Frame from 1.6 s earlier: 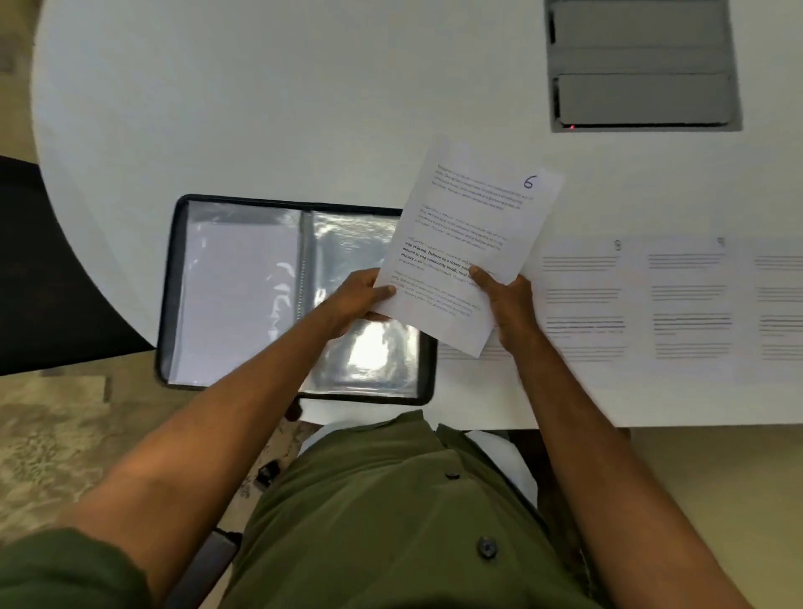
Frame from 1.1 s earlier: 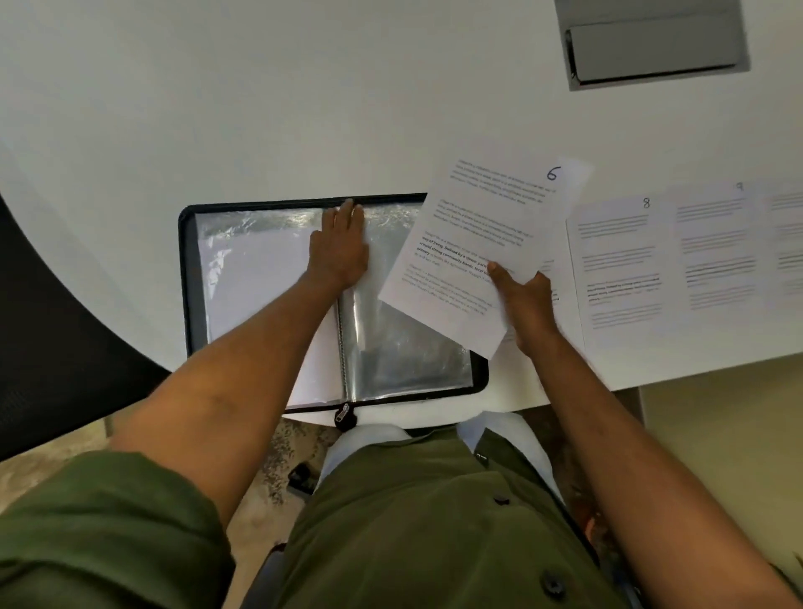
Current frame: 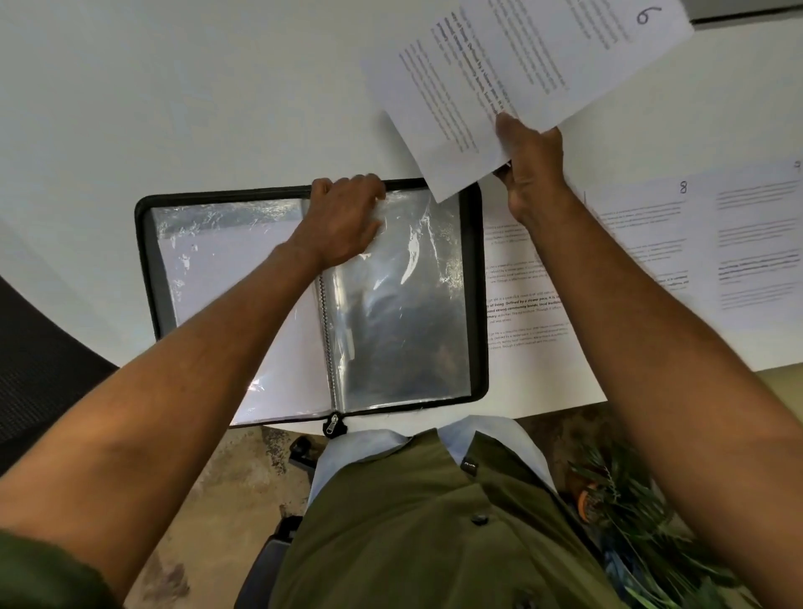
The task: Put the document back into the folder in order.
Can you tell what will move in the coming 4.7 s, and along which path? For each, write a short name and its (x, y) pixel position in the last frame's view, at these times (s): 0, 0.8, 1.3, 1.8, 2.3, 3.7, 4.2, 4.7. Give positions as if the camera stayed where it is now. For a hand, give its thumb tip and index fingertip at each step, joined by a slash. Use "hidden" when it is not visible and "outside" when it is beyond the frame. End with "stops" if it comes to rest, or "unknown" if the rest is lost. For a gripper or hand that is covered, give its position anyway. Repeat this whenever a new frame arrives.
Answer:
printed sheet numbered 6: (521, 63) (419, 91) (411, 106) (406, 96) (409, 94) (380, 156) (390, 212) (393, 248)
left hand: (377, 221)/(376, 198) (374, 204)/(380, 209) (367, 199)/(373, 207) (372, 194)/(376, 200) (336, 191)/(327, 198) (316, 158)/(318, 168) (325, 168)/(329, 169) (326, 181)/(322, 182)
right hand: (491, 127)/(502, 115) (436, 134)/(443, 120) (434, 143)/(437, 125) (432, 156)/(429, 131) (436, 147)/(432, 123) (424, 193)/(413, 167) (421, 160)/(419, 151) (419, 148)/(407, 142)

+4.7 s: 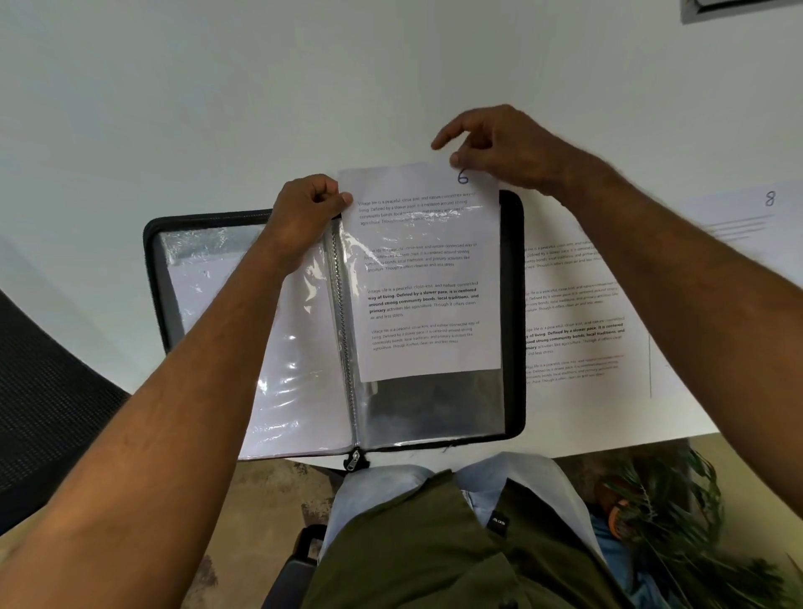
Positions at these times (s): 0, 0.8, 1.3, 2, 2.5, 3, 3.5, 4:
printed sheet numbered 6: (422, 274) (418, 339) (424, 338) (416, 335) (311, 352) (270, 359) (260, 344) (260, 344)
black zip folder with clear sleeves: (341, 329) (343, 333) (342, 341) (338, 353) (333, 400) (343, 355) (346, 337) (342, 344)
left hand: (347, 200)/(342, 204) (379, 225)/(365, 225) (367, 279)/(347, 216) (386, 408)/(373, 368) (296, 398)/(317, 381) (212, 402)/(226, 381) (240, 433)/(181, 399) (379, 403)/(374, 366)
right hand: (454, 164)/(440, 156) (432, 242)/(426, 242) (452, 242)/(463, 206) (458, 381)/(460, 380) (312, 433)/(307, 407) (267, 458)/(274, 423) (363, 416)/(351, 393) (507, 381)/(506, 348)

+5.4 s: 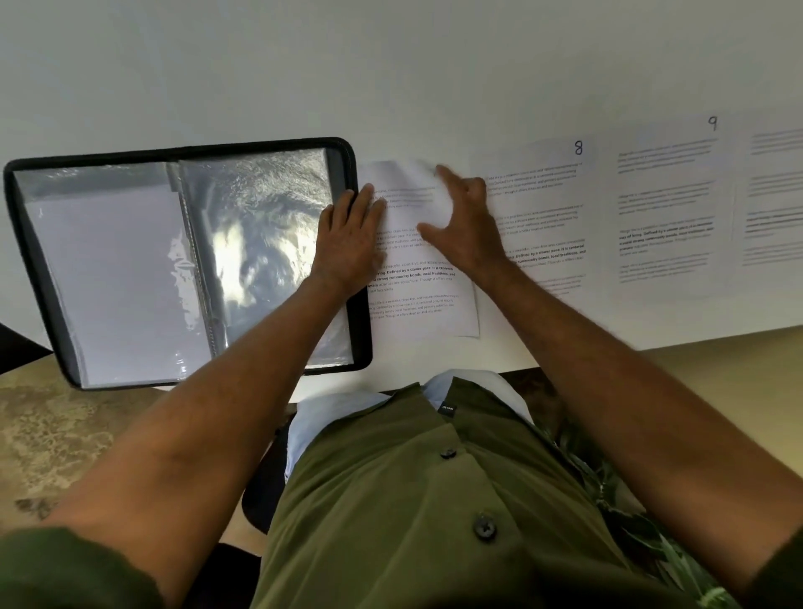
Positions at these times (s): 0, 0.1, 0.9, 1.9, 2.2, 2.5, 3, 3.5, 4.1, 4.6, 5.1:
printed sheet numbered 7: (417, 251) (415, 251) (421, 214) (352, 153) (340, 112) (319, 49) (319, 14) (291, 15) (283, 32) (274, 44) (256, 53)
black zip folder with clear sleeves: (194, 264) (194, 264) (194, 264) (194, 264) (192, 265) (188, 266) (182, 263) (174, 258) stops
left hand: (381, 256)/(374, 202) (380, 256)/(375, 203) (360, 231)/(361, 221) (225, 199)/(227, 173) (222, 208)/(228, 190) (213, 200)/(222, 196) (237, 211)/(234, 171) (222, 159)/(228, 165) (227, 160)/(234, 161) (224, 153)/(232, 160) (225, 146)/(232, 150)
right hand: (424, 229)/(451, 172) (435, 233)/(476, 184) (470, 224)/(473, 207) (353, 213)/(375, 201) (338, 171)/(358, 160) (318, 112)/(337, 99) (309, 73)/(323, 71) (284, 76)/(302, 68) (290, 77)/(308, 71) (285, 97)/(299, 87) (290, 113)/(294, 90)

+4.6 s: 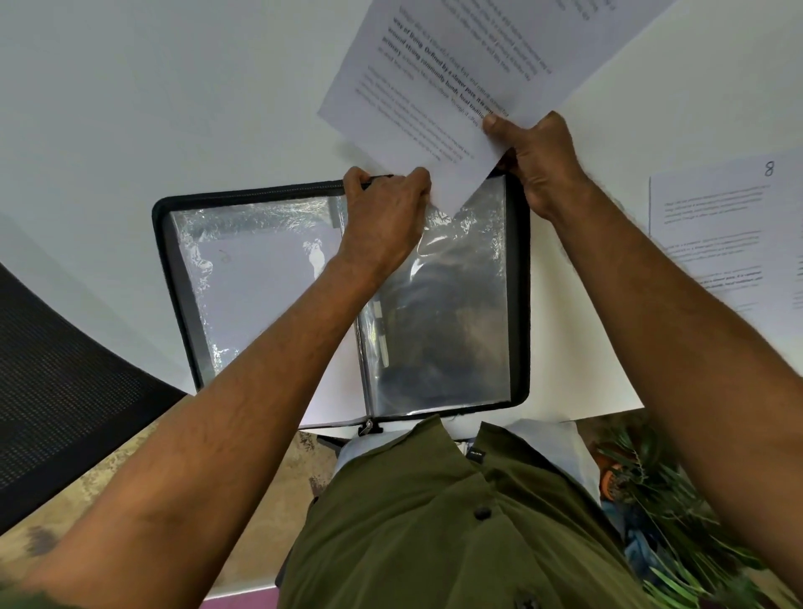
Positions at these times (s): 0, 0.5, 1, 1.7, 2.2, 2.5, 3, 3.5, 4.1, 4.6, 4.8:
printed sheet numbered 7: (470, 69) (452, 83) (431, 101) (424, 207) (432, 263) (431, 290) (431, 315) (430, 308) (409, 315) (304, 333) (303, 329)
black zip folder with clear sleeves: (355, 304) (355, 303) (357, 307) (355, 305) (355, 305) (355, 305) (357, 308) (356, 321) (347, 371) (350, 373) (353, 355)
left hand: (416, 192)/(417, 198) (415, 184)/(418, 187) (367, 175)/(362, 177) (356, 162)/(357, 169) (358, 176)/(357, 176) (366, 186)/(375, 180) (385, 218)/(378, 192) (381, 315)/(371, 256) (387, 356)/(386, 343) (251, 374)/(276, 352) (227, 377)/(261, 367)
right hand: (483, 128)/(488, 114) (483, 145)/(480, 118) (479, 149)/(469, 122) (462, 127)/(457, 119) (461, 150)/(444, 132) (461, 178)/(440, 181) (442, 215)/(436, 215) (479, 266)/(507, 220) (423, 363)/(418, 364) (274, 434)/(277, 406) (271, 437)/(273, 409)

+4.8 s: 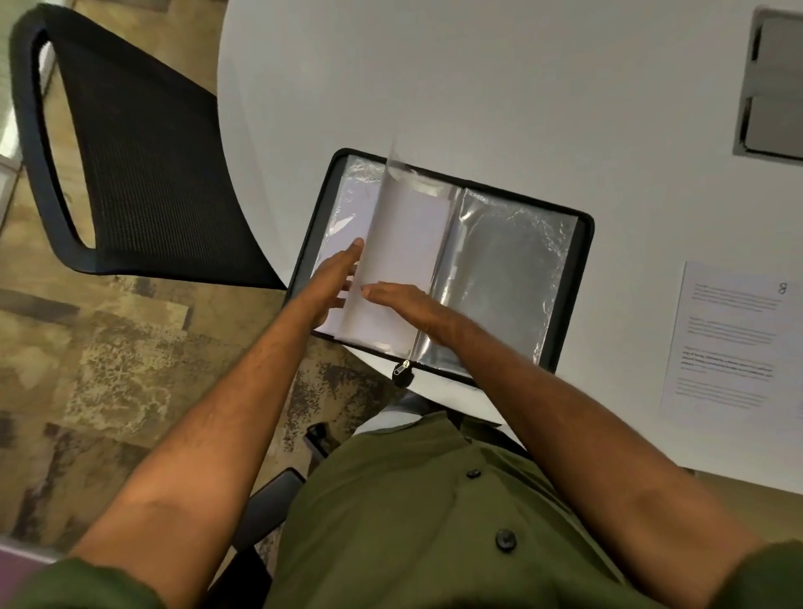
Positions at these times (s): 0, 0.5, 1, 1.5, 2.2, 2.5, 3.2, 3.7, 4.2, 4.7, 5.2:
printed sheet numbered 7: (395, 264) (387, 265) (379, 255) stops
printed sheet numbered 8: (728, 348) (728, 348) (728, 348) (728, 348) (708, 336) (695, 331) (628, 298) (554, 262) (592, 258) (609, 220) (633, 178)
black zip folder with clear sleeves: (437, 276) (439, 270) (438, 269) (438, 269) (438, 269) (438, 269) (438, 269) (438, 269) (438, 269) (439, 265) (438, 260)
left hand: (358, 238)/(369, 258) (333, 271)/(319, 268) (448, 308)/(451, 283) (640, 347)/(647, 313) (738, 293)/(703, 276) (708, 322)/(677, 297) (610, 300)/(604, 293) (521, 252)/(522, 251) (487, 234)/(492, 204) (482, 228)/(485, 227) (483, 228)/(496, 220)
right hand: (364, 292)/(363, 290) (412, 316)/(412, 285) (592, 346)/(606, 323) (721, 392)/(764, 372) (713, 397)/(766, 358) (726, 383)/(761, 350) (696, 325)/(699, 319) (590, 286)/(591, 276) (616, 278)/(617, 275) (622, 243)/(625, 239) (639, 200)/(636, 201)

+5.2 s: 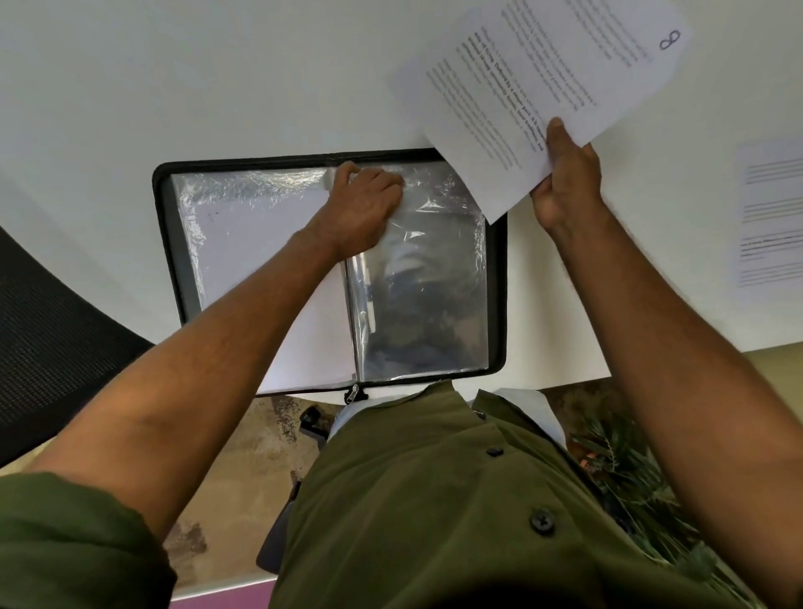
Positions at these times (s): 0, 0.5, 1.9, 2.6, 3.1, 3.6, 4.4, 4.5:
printed sheet numbered 8: (533, 82) (504, 52) (430, 87) (432, 80) (436, 73) (431, 73) (412, 156) (413, 173)
left hand: (377, 215)/(389, 198) (399, 173)/(401, 160) (410, 160)/(407, 163) (355, 154)/(359, 153) (348, 135)/(351, 136) (352, 143)/(348, 148) (350, 135)/(342, 146) (347, 133)/(339, 146)
right hand: (546, 126)/(543, 123) (515, 100)/(524, 92) (465, 119)/(464, 100) (466, 107)/(463, 88) (471, 106)/(467, 84) (470, 107)/(462, 85) (446, 134)/(440, 121) (449, 150)/(443, 136)

